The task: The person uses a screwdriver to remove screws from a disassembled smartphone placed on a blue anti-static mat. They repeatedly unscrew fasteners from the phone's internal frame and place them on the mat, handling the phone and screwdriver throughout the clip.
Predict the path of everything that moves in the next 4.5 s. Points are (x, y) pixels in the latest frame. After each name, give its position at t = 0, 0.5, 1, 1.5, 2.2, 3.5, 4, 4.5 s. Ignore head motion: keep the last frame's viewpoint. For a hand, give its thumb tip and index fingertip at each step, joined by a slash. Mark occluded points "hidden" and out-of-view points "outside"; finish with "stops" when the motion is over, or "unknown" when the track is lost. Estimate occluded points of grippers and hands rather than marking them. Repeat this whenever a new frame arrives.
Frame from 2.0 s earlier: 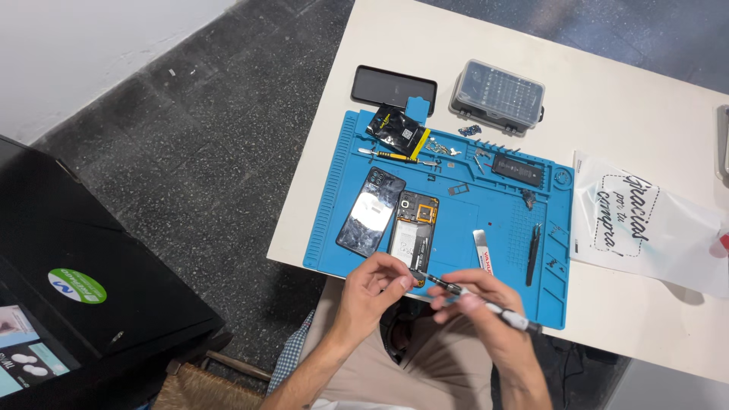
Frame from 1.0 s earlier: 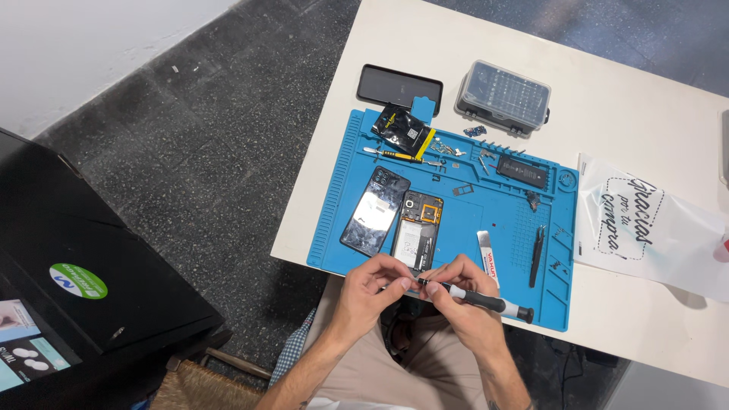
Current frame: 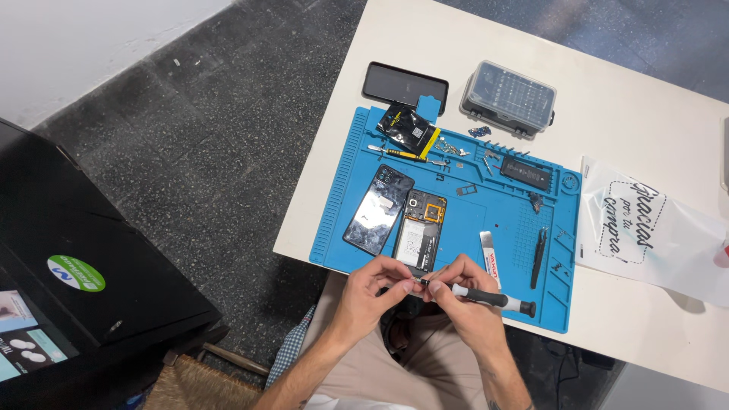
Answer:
black and silver precision screwdriver: (478, 295) (487, 273) (479, 271) (462, 286) (459, 278) (451, 285) stops
left hand: (412, 283)/(409, 279) (400, 291)/(400, 288) (399, 289)/(403, 286) (402, 285)/(404, 283) (447, 287)/(443, 274) (417, 282)/(417, 254) stops
right hand: (430, 281)/(438, 289) (447, 264)/(458, 282) (443, 272)/(453, 286) (425, 282)/(445, 290) (455, 291)/(457, 278) (447, 278)/(483, 287) (446, 280)/(480, 284) (448, 282)/(477, 279)

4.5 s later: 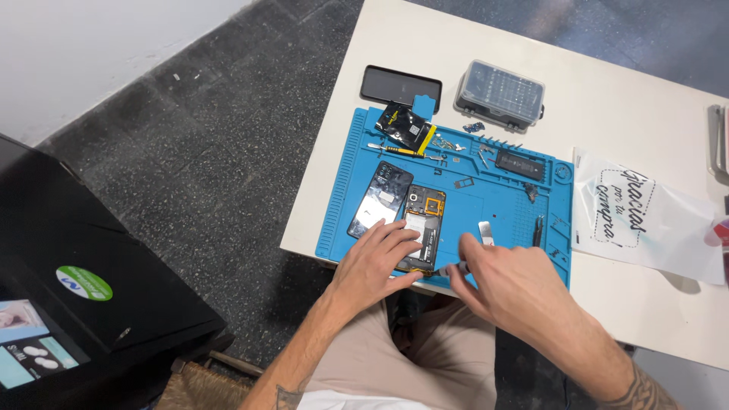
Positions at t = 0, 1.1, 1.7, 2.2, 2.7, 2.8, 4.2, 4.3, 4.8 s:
black and silver precision screwdriver: (454, 270) (463, 270) (465, 271) (653, 197) (568, 170) (565, 169) (529, 283) (504, 290) (489, 289)
left hand: (420, 274)/(419, 247) (427, 284)/(424, 231) (426, 284)/(422, 234) (429, 283)/(423, 240) (428, 284)/(423, 240) (427, 282)/(424, 239) (420, 247)/(420, 245) (423, 248)/(423, 246) (427, 255)/(427, 256)
right hand: (449, 267)/(477, 263) (451, 268)/(482, 270) (452, 267)/(483, 270) (644, 192)/(624, 204) (564, 176)/(572, 179) (565, 175)/(575, 178) (494, 253)/(470, 251) (462, 264)/(466, 252) (442, 263)/(447, 264)

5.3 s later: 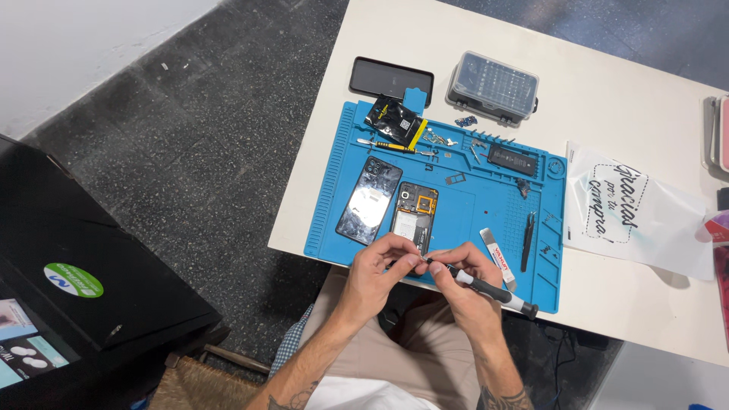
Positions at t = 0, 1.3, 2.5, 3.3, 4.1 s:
black and silver precision screwdriver: (481, 287) (435, 252) (420, 266) (418, 264) (425, 263)
left hand: (417, 256)/(418, 257) (387, 271)/(389, 248) (386, 266)/(400, 243) (389, 269)/(398, 243) (391, 268)/(399, 243)
right hand: (432, 263)/(437, 265) (402, 255)/(418, 274) (422, 276)/(437, 260) (417, 267)/(430, 252) (419, 266)/(442, 252)

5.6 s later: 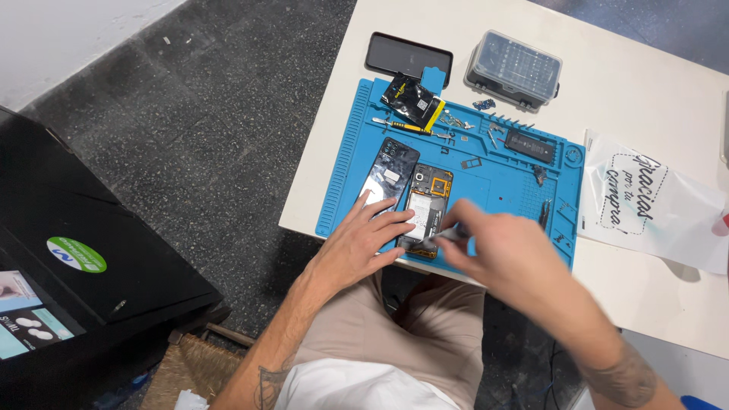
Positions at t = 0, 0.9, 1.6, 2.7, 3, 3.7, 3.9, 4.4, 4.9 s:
black and silver precision screwdriver: (451, 233) (581, 156) (525, 206) (531, 252) (504, 268) (496, 271) (497, 269) (472, 237) (455, 252)
left hand: (406, 250)/(415, 226) (404, 249)/(410, 228) (437, 250)/(441, 235) (429, 240)/(425, 237) (427, 248)/(425, 244) (427, 255)/(426, 253) (428, 258)/(425, 253) (398, 250)/(405, 242) (399, 252)/(404, 245)
right hand: (447, 247)/(451, 230) (580, 164)/(588, 162) (513, 205)/(506, 199) (509, 236)/(486, 244) (455, 259)/(463, 254) (445, 259)/(452, 259) (446, 259)/(451, 259) (427, 248)/(432, 251) (424, 259)/(428, 256)

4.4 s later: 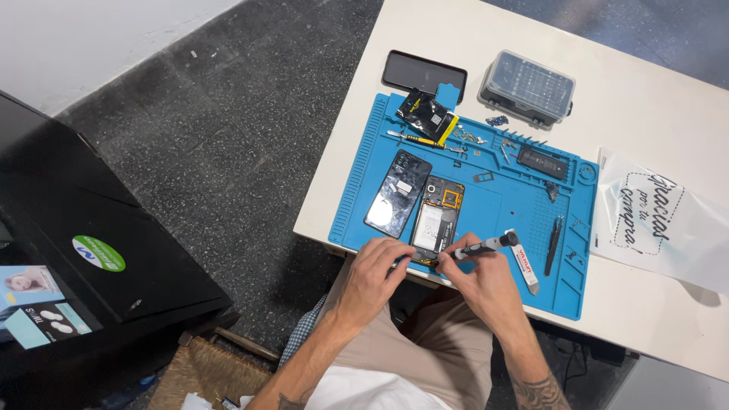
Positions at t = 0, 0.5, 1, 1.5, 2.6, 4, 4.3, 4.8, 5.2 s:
black and silver precision screwdriver: (482, 247) (465, 262) (461, 255) (464, 261) (458, 260) (466, 252) (688, 161) (601, 169) (579, 180)
left hand: (408, 258)/(415, 249) (409, 260)/(414, 253) (450, 263)/(457, 252) (397, 242)/(414, 230) (385, 231)/(406, 234) (385, 231)/(404, 236) (387, 235)/(401, 237) (389, 234)/(400, 238) (404, 240)/(409, 235)
right hand: (437, 257)/(442, 260) (434, 268)/(438, 264) (452, 276)/(459, 230) (459, 256)/(482, 264) (450, 261)/(468, 252) (461, 265)/(460, 249) (691, 164)/(683, 146) (596, 174)/(595, 177) (567, 185)/(564, 186)

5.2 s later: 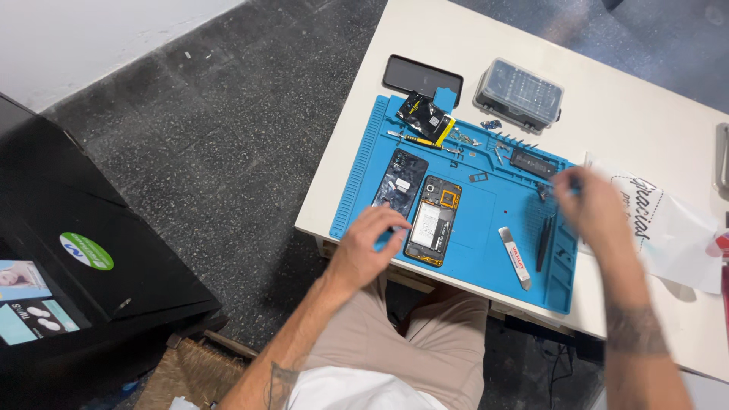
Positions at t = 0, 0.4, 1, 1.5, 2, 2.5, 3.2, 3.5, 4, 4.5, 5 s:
black and silver precision screwdriver: (568, 182) (476, 263) (480, 256) (508, 260) (498, 293) (493, 292) (469, 250) (446, 241) (436, 255) (436, 238) (427, 242)
left hand: (405, 235)/(410, 230) (440, 259)/(447, 255) (450, 256)/(455, 250) (436, 249)/(432, 243) (426, 253)/(427, 253) (430, 263)/(429, 257) (391, 259)/(393, 249) (388, 258)/(392, 250) (386, 252)/(394, 246) (421, 244)/(425, 240) (412, 262)/(413, 232)
right hand: (558, 187)/(554, 188) (447, 260)/(447, 259) (455, 256)/(455, 261) (509, 230)/(489, 242) (460, 276)/(458, 260) (445, 270)/(452, 272) (427, 241)/(435, 260) (409, 240)/(426, 259) (407, 257)/(417, 257) (423, 254)/(433, 243) (424, 252)/(437, 247)

